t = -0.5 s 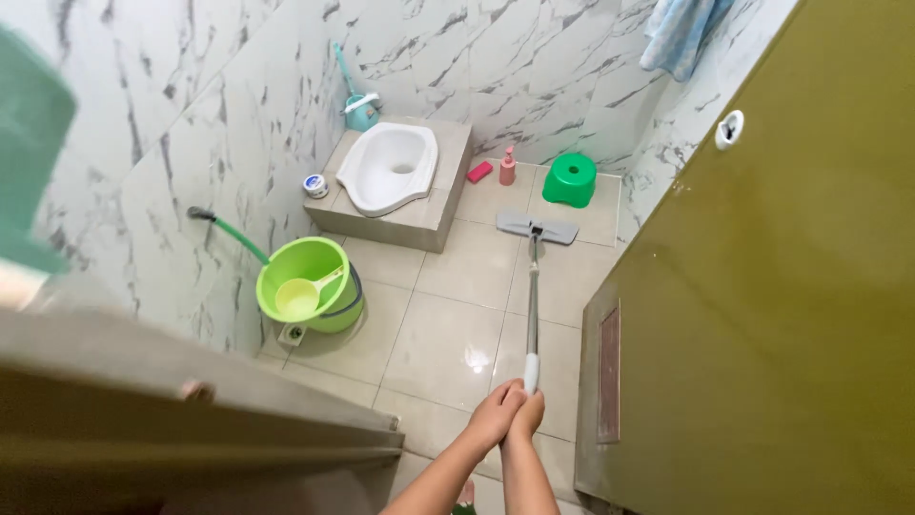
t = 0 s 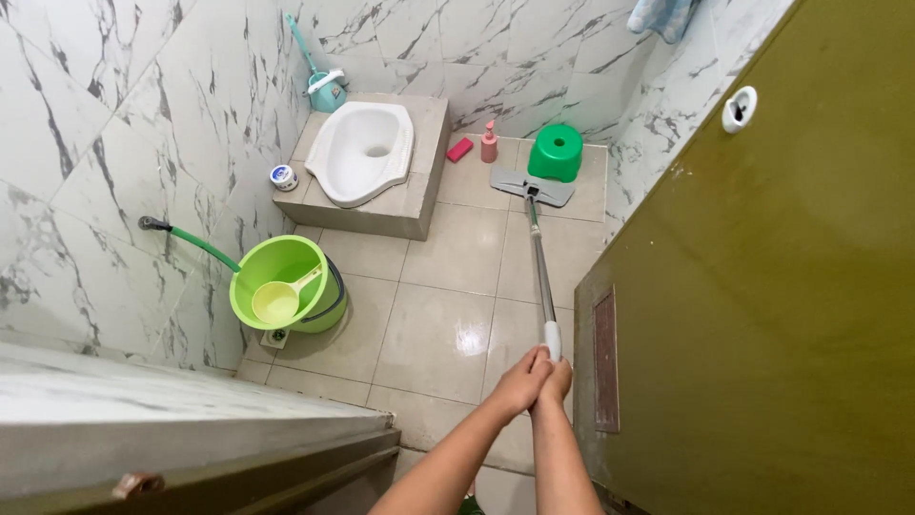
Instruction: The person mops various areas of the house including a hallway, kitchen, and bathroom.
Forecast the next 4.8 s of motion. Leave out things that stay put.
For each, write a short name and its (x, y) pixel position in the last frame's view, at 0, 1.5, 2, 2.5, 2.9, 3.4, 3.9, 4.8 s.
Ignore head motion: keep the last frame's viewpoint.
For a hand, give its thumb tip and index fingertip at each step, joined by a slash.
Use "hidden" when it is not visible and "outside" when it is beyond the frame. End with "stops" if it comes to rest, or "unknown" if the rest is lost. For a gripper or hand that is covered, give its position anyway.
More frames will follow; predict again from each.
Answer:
gray flat mop with metal handle: (540, 260) (577, 329) (559, 294) (566, 458) outside (508, 458) (450, 291) (469, 273)
left hand: (549, 361)/(542, 344) (561, 472)/(551, 445) (545, 387)/(541, 378) outside outside (544, 500)/(590, 495) (482, 357)/(508, 356) (526, 359)/(539, 351)
right hand: (546, 348)/(536, 356) (579, 407)/(574, 427) (549, 378)/(546, 386) outside outside outside (479, 390)/(490, 371) (529, 390)/(537, 369)

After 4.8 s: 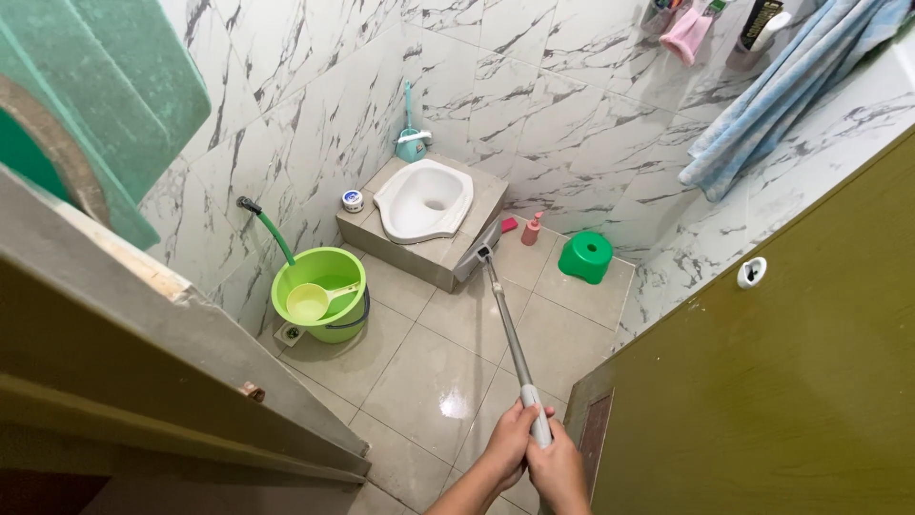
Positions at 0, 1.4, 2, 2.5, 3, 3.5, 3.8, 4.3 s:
gray flat mop with metal handle: (508, 322) (496, 272) (518, 238) (509, 250) (473, 323) (446, 369) (454, 354) (499, 351)
left hand: (533, 406)/(545, 404) (513, 319)/(519, 323) (517, 299)/(526, 301) (497, 312)/(513, 324) (482, 369)/(497, 386) (471, 426)/(486, 444) (481, 396)/(488, 429) (547, 397)/(552, 430)
right hand: (529, 432)/(539, 418) (504, 333)/(511, 331) (522, 297)/(525, 298) (503, 320)/(510, 316) (474, 400)/(479, 389) (464, 468)/(466, 465) (472, 430)/(471, 437) (540, 422)/(539, 435)

